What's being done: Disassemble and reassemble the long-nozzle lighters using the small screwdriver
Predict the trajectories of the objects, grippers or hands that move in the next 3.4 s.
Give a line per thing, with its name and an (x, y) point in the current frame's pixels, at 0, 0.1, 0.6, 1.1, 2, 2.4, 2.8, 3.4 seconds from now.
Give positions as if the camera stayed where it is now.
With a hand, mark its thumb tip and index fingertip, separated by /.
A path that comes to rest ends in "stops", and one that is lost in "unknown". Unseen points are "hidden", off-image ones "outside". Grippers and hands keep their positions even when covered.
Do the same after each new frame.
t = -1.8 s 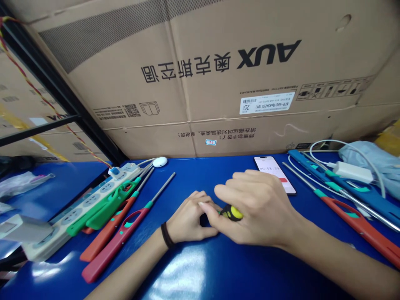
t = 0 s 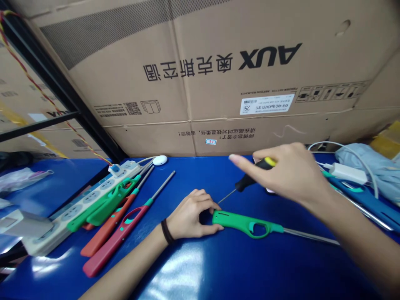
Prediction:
black and yellow screwdriver: (249, 178) (262, 171) (333, 179) (327, 185) (316, 193) (314, 194) (310, 193) (309, 195)
green long-nozzle lighter: (251, 226) (251, 228) (243, 238) (160, 231) (143, 222) (147, 222) (138, 222) (136, 234)
green long-nozzle lighter: (113, 201) (113, 201) (113, 201) (113, 201) (128, 188) (136, 200) (132, 200) (133, 207)
green long-nozzle lighter: (93, 211) (93, 211) (93, 211) (93, 211) (77, 222) (99, 207) (78, 224) (102, 218)
crimson long-nozzle lighter: (120, 233) (120, 233) (120, 233) (120, 233) (128, 219) (113, 238) (97, 259) (115, 245)
orange long-nozzle lighter: (111, 223) (111, 223) (111, 223) (111, 223) (124, 208) (87, 249) hidden hidden
orange long-nozzle lighter: (89, 226) (89, 226) (89, 226) (89, 226) (89, 226) (89, 226) (123, 190) (116, 195)
left hand: (222, 230)/(221, 214) (218, 233)/(217, 216) (231, 259)/(219, 236) (157, 247)/(141, 254) (143, 209)/(130, 185) (157, 228)/(149, 198) (141, 219)/(128, 192) (137, 239)/(121, 217)
right hand: (233, 160)/(265, 178) (253, 151)/(280, 169) (331, 148)/(327, 167) (322, 154)/(317, 171) (307, 158)/(304, 175) (305, 159)/(301, 176) (302, 161)/(300, 178) (300, 161)/(298, 179)

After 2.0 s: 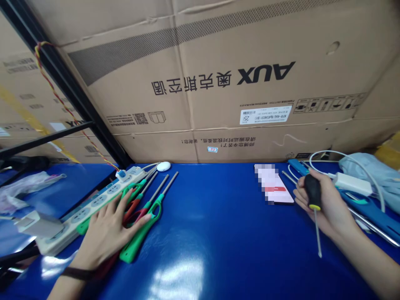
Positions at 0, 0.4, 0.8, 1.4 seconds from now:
green long-nozzle lighter: (145, 227) (149, 227) (141, 227) (138, 238)
green long-nozzle lighter: (132, 193) (140, 205) (136, 205) (137, 211)
green long-nozzle lighter: (86, 224) (106, 210) (86, 226) (107, 221)
crimson long-nozzle lighter: (131, 223) (117, 241) (102, 261) (119, 248)
orange long-nozzle lighter: (128, 212) (94, 249) hidden hidden
orange long-nozzle lighter: (96, 228) (96, 228) (128, 195) (121, 199)
left hand: (146, 214)/(135, 190) (158, 234)/(152, 203) (143, 224)/(132, 197) (139, 243)/(125, 221)

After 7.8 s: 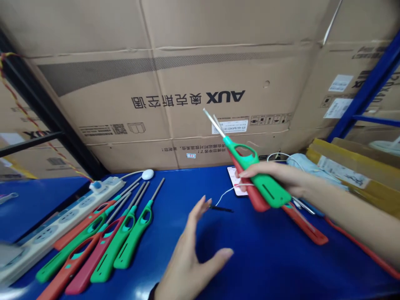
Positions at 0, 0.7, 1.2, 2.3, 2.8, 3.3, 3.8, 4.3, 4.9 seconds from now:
black and yellow screwdriver: (334, 190) (263, 231) (246, 228) (287, 160) (256, 178) (232, 192) (213, 203) (224, 201) (231, 207)
green long-nozzle lighter: (258, 172) (229, 204) (216, 213) (222, 206) (222, 206) (222, 206) (209, 204) (213, 199) (223, 210)
red long-nozzle lighter: (249, 185) (225, 216) (213, 226) (212, 223) (199, 233) (176, 207) (170, 205) stops
black and white twist ties: (224, 201) (198, 235) (180, 247) (270, 173) hidden hidden hidden hidden hidden
left hand: (223, 246)/(203, 202) (195, 217)/(203, 213) (179, 216)/(184, 214) (218, 198)/(218, 190) (201, 225)/(206, 218) (186, 206)/(187, 194) (174, 194)/(174, 188) (174, 193)/(174, 190) (175, 187)/(178, 187)
right hand: (238, 177)/(240, 179) (216, 205)/(216, 209) (204, 215)/(206, 215) (263, 157)/(265, 164) unknown

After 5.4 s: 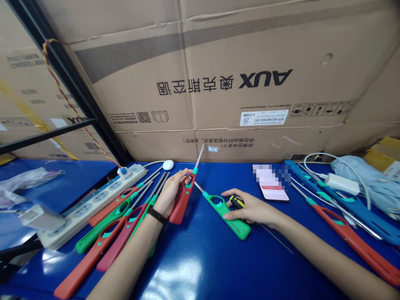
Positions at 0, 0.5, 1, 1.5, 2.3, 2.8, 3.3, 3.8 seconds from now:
black and yellow screwdriver: (239, 203) (229, 212) (256, 206) (262, 199) (270, 184) (270, 184) (270, 184) (273, 182)
green long-nozzle lighter: (226, 212) (195, 238) stops
red long-nozzle lighter: (184, 196) (193, 192) (225, 213) (228, 222) (211, 194) (207, 192) (225, 208) (228, 220)
left hand: (189, 169)/(193, 172) (185, 168)/(194, 168) (224, 203)/(229, 186) (229, 244)/(241, 204) (201, 204)/(203, 203) (205, 205)/(199, 197) (214, 238)/(219, 221) (232, 232)/(246, 227)
right hand: (223, 213)/(222, 197) (212, 215)/(208, 211) (237, 205)/(234, 199) (247, 194)/(247, 188) (261, 186)/(262, 167) (259, 184)/(264, 162) (260, 184)/(265, 162) (261, 183)/(268, 161)

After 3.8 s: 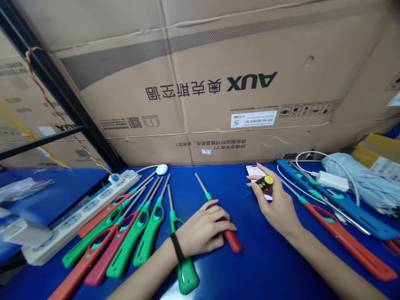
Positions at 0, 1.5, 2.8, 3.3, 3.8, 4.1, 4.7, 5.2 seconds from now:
black and yellow screwdriver: (264, 183) (260, 197) (231, 289) (230, 281) (213, 268) (243, 204) (254, 186) (261, 194)
left hand: (226, 236)/(240, 230) (228, 233)/(234, 219) (225, 226)/(233, 215) (237, 286)/(248, 272) (229, 262)/(224, 217) (251, 218)/(249, 180) (221, 222)/(228, 213) (220, 220)/(227, 211)
right hand: (253, 185)/(259, 162) (255, 197)/(253, 185) (212, 282)/(215, 266) (214, 277)/(215, 267) (240, 277)/(214, 246) (243, 214)/(236, 197) (249, 194)/(248, 187) (248, 200)/(251, 195)

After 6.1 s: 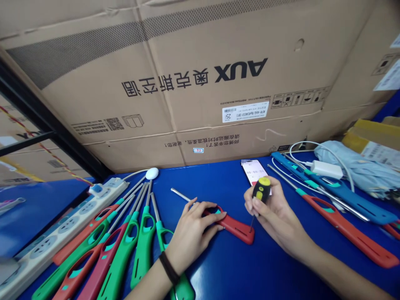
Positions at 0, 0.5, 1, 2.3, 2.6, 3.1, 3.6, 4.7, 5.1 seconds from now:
black and yellow screwdriver: (260, 196) (246, 216) (272, 189) (275, 186) (278, 183) (270, 193) (271, 194) (274, 190) (286, 199)
red long-nozzle lighter: (226, 223) (228, 218) (230, 217) (231, 212) (232, 214) (232, 217) (235, 220) (233, 217) (240, 228)
left hand: (220, 226)/(227, 216) (222, 223)/(231, 219) (217, 219)/(228, 213) (220, 220)/(228, 212) (220, 219)/(229, 213) (219, 221)/(229, 216) (222, 224)/(231, 218) (220, 223)/(229, 217) (224, 229)/(235, 224)
right hand: (259, 194)/(260, 186) (252, 212)/(236, 210) (282, 173)/(261, 185) (275, 182)/(275, 183) (282, 175)/(271, 178) (280, 184)/(263, 184) (281, 185)/(261, 183) (285, 182)/(273, 181) (307, 176)/(275, 191)

